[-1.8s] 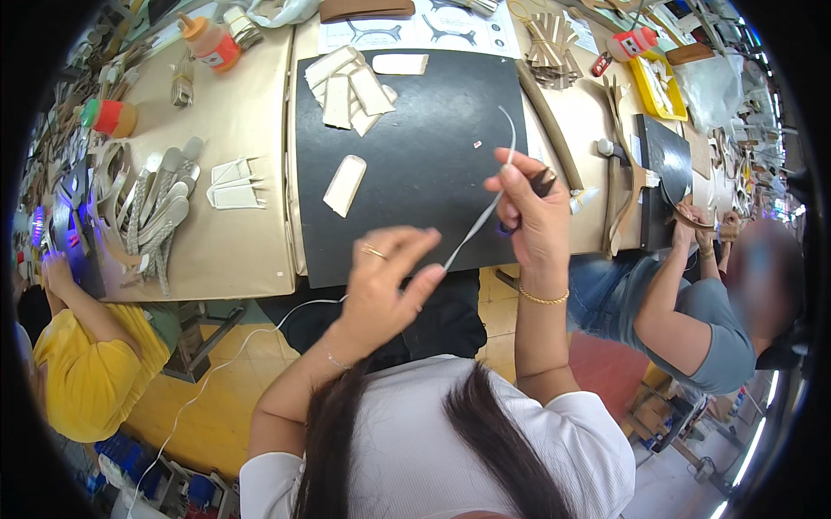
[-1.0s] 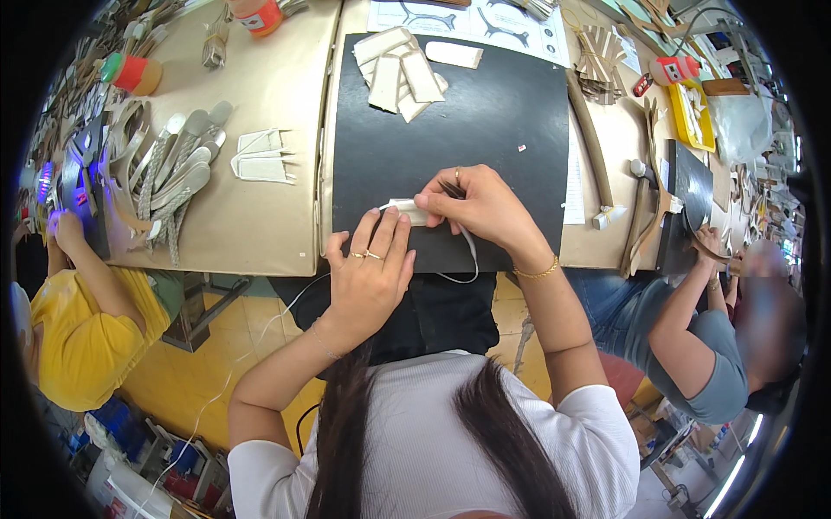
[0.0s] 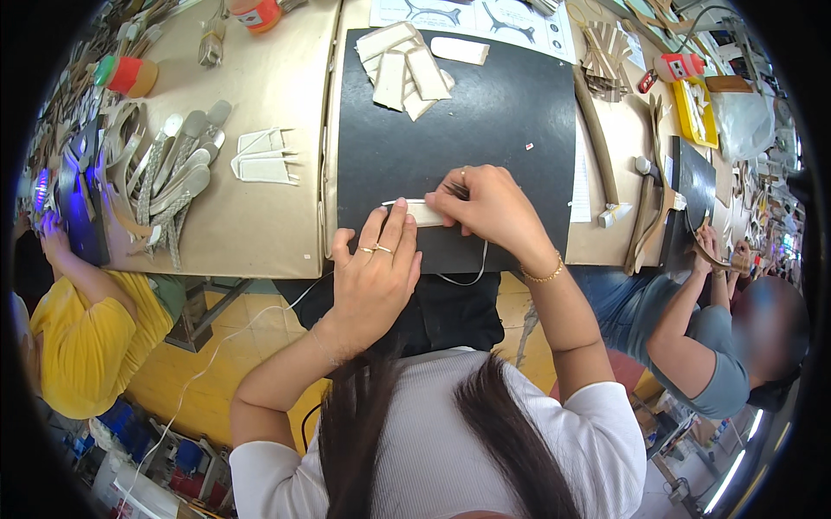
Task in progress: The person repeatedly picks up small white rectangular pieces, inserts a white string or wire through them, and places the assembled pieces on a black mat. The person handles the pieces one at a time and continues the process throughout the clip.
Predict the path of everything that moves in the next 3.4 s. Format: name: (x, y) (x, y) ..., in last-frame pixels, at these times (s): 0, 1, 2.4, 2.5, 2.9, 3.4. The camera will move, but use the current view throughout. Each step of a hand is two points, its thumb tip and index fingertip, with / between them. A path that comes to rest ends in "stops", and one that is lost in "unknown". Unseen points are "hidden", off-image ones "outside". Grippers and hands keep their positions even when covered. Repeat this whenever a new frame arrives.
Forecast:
white string: (483, 263) (468, 282) (469, 264) (468, 264) (468, 258) (446, 212)
small dark thread snips: (457, 192) hidden (477, 209) (475, 208) hidden hidden
white rectangular piece: (418, 214) (438, 216) (434, 225) (436, 229) stops
left hand: (411, 258)/(408, 221) (408, 238)/(438, 205) (417, 229)/(420, 201) (419, 232)/(421, 205) stops
right hand: (432, 198)/(445, 209) (468, 221)/(461, 205) (453, 205)/(452, 187) (455, 199)/(452, 181) (449, 189)/(447, 181) (459, 225)/(448, 203)

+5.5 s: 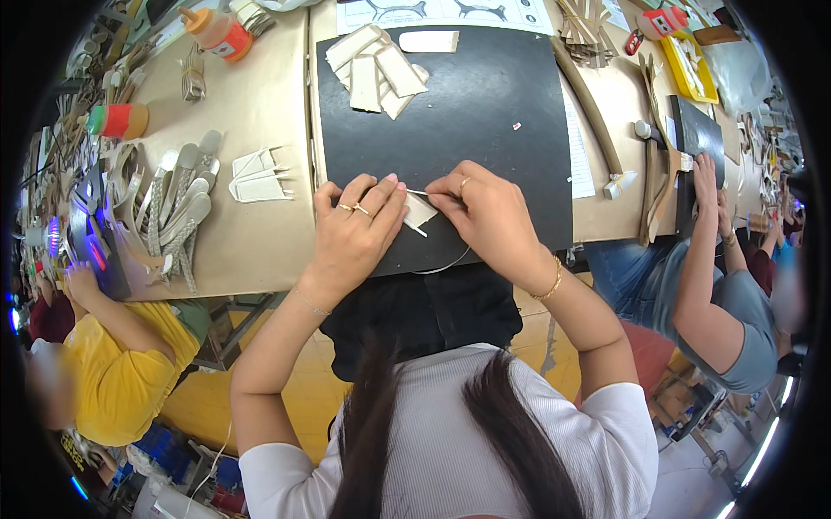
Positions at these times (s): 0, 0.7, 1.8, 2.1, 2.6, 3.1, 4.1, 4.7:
white string: (457, 259) hidden (449, 211) (445, 215) (454, 250) (483, 236) (516, 246) (472, 253)
small dark thread snips: hidden hidden (467, 227) (457, 227) (490, 193) (557, 194) (687, 204) (466, 195)
white rectangular piece: (414, 209) (410, 200) (397, 210) (394, 224) (330, 193) (264, 180) stops
white rectangular piece: hidden hidden hidden hidden hidden hidden (417, 128) (406, 183)
left hand: (397, 209)/(401, 187) (392, 216)/(407, 190) (405, 218)/(394, 196) (402, 233)/(389, 210) (335, 195)/(319, 178) (391, 75)/(358, 55) (409, 126)/(408, 101) (392, 193)/(389, 178)
right hand: (437, 200)/(436, 190) (450, 226)/(440, 204) (461, 239)/(462, 199) (454, 236)/(451, 200) (472, 201)/(478, 167) (627, 159)/(631, 156) (673, 191)/(671, 170) (444, 203)/(439, 178)

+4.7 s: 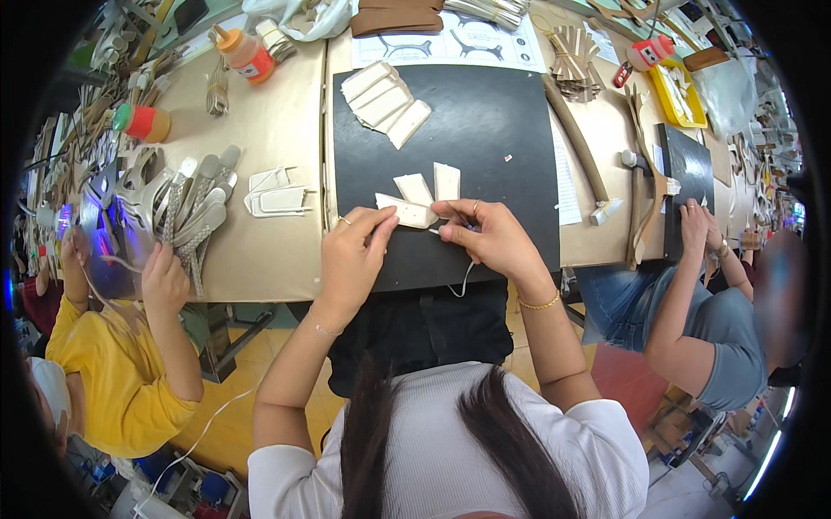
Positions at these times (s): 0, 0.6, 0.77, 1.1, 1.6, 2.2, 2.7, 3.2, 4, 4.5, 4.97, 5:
white string: (465, 280) (481, 271) (478, 268) (442, 247) (457, 276) (429, 279) (431, 277) (439, 278) (441, 290) (433, 297) stops
small dark thread snips: (461, 226) (476, 207) (491, 216) (477, 249) (477, 234) (414, 222) (418, 223) (429, 225) (436, 230) (448, 260) (441, 271) (441, 271)
white rectangular piece: (406, 213) (379, 240) (386, 239) (383, 239) (380, 239) (389, 242) (393, 243) (399, 243) (397, 243) (411, 249) stops
left hand: (393, 222)/(391, 208) (376, 257)/(373, 241) (412, 262)/(408, 237) (408, 240)/(407, 250) (384, 277)/(378, 250) (403, 285)/(391, 250) (403, 287)/(391, 251) (400, 286)/(391, 252) (402, 274)/(404, 237) (397, 262)/(411, 233) stops
right hand: (441, 232)/(436, 210) (458, 212)/(446, 184) (451, 228)/(442, 197) (439, 264)/(439, 231) (440, 233)/(443, 231) (390, 229)/(401, 231) (394, 230)/(405, 234) (407, 232)/(422, 237) (424, 236)/(439, 229) (446, 263)/(431, 232) (451, 271)/(430, 239) (451, 270)/(430, 239)

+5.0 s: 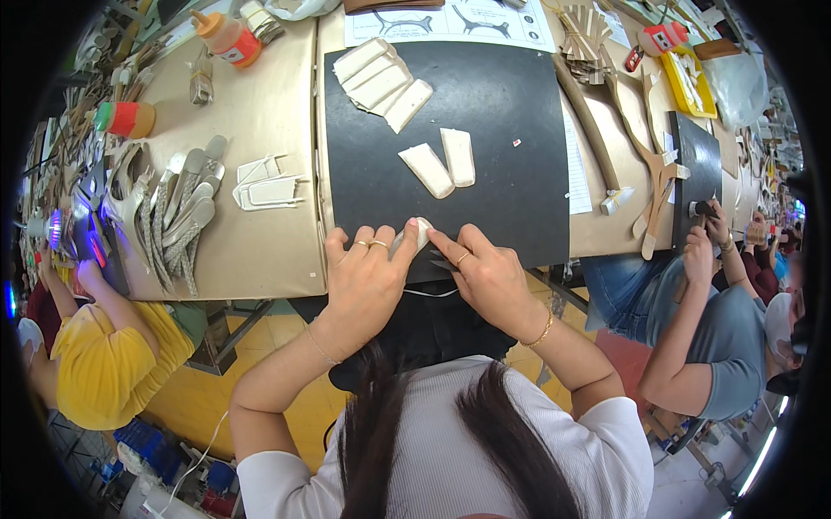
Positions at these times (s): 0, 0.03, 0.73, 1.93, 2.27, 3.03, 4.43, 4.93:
white string: (435, 295) (435, 295) (424, 221) (412, 287) (410, 289) hidden (420, 249) (377, 296)
small dark thread snips: (444, 262) (444, 262) (447, 241) (432, 269) (431, 270) hidden (451, 230) (426, 238)
white rectangular piece: (412, 237) (411, 237) (414, 244) (401, 229) (401, 229) (410, 228) (356, 213) (361, 231)
left hand: (399, 252)/(410, 223) (400, 251)/(410, 223) (401, 247)/(407, 220) (398, 246)/(397, 209) (399, 246)/(397, 208) (415, 231)/(396, 199) (366, 199)/(341, 169) (369, 215)/(341, 185)
right hand: (455, 261)/(432, 228) (455, 261)/(432, 228) (440, 244)/(432, 217) (447, 266)/(431, 236) (449, 268)/(424, 238) (446, 259)/(434, 241) (437, 238)/(445, 209) (412, 244)/(420, 226)

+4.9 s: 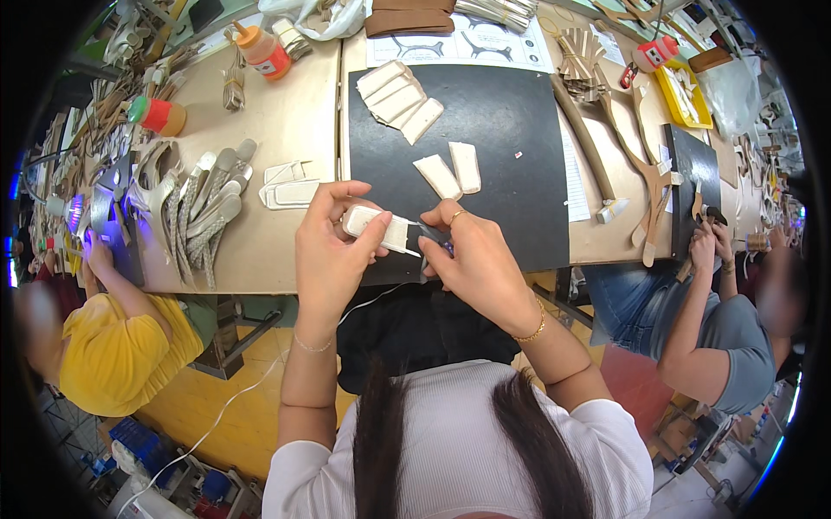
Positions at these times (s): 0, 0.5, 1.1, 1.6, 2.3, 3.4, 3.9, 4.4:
white string: (390, 289) (428, 268) (458, 268) (461, 253) (465, 241) (452, 274) stops
small dark thread snips: (436, 239) (474, 225) (534, 202) (498, 193) (507, 163) (511, 220) (438, 208) (432, 209)
white rectangular piece: (378, 228) (322, 208) (289, 194) stops
white rectangular piece: (438, 176) (438, 176) (438, 176) (438, 195) (396, 225) (392, 222) (407, 223) (406, 224)
white rectangular piece: (465, 167) (465, 167) (465, 167) (457, 176) (481, 143) stops
left hand: (386, 214)/(362, 187) (325, 194)/(303, 179) (364, 190)/(362, 167) (428, 228)/(432, 200) (404, 249)/(403, 216) (393, 253)/(390, 228) (416, 266)/(406, 230) (417, 268)/(406, 232)
right hand: (423, 244)/(431, 228) (449, 224)/(465, 207) (502, 199)/(518, 175) (472, 194)/(482, 169) (477, 164)/(490, 134) (475, 210)/(468, 207) (414, 212)/(423, 217) (413, 212)/(422, 217)

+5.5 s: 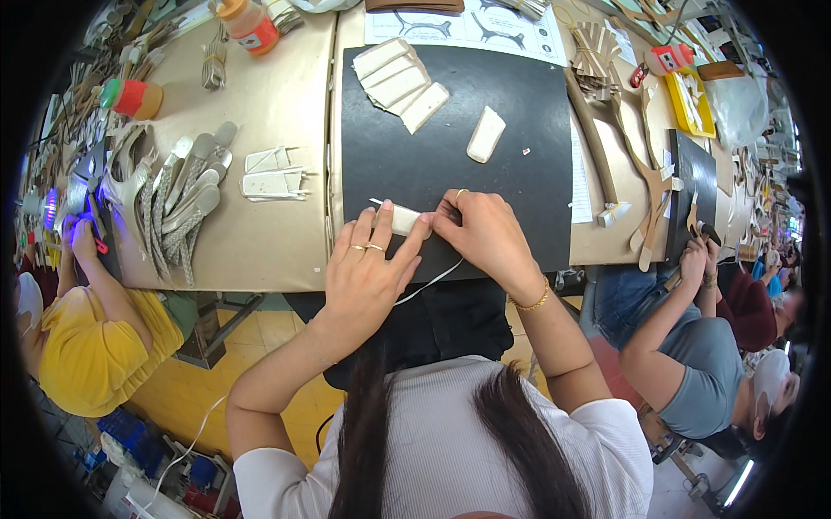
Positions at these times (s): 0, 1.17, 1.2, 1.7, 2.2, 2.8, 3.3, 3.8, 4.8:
white string: (435, 279) (422, 303) (422, 303) (417, 300) (420, 288) (406, 292) (399, 293) (391, 296) (408, 334)
small dark thread snips: hidden hidden hidden hidden (451, 229) (446, 247) hidden hidden hidden
white rectangular piece: (406, 221) (417, 235) (417, 235) (410, 238) stops
left hand: (410, 257)/(410, 220) (410, 245)/(420, 221) (410, 246)/(420, 222) (395, 233)/(420, 207) (398, 241)/(397, 212) (402, 242)/(400, 209) (392, 234)/(399, 209) (394, 230)/(398, 206) (395, 238)/(405, 210)
right hand: (434, 216)/(448, 220) (450, 255)/(433, 224) (450, 256)/(433, 225) (448, 249)/(436, 218) (439, 224)/(436, 207) (432, 244)/(430, 228) (436, 260)/(427, 235) (430, 264)/(427, 240) (449, 289)/(438, 254)

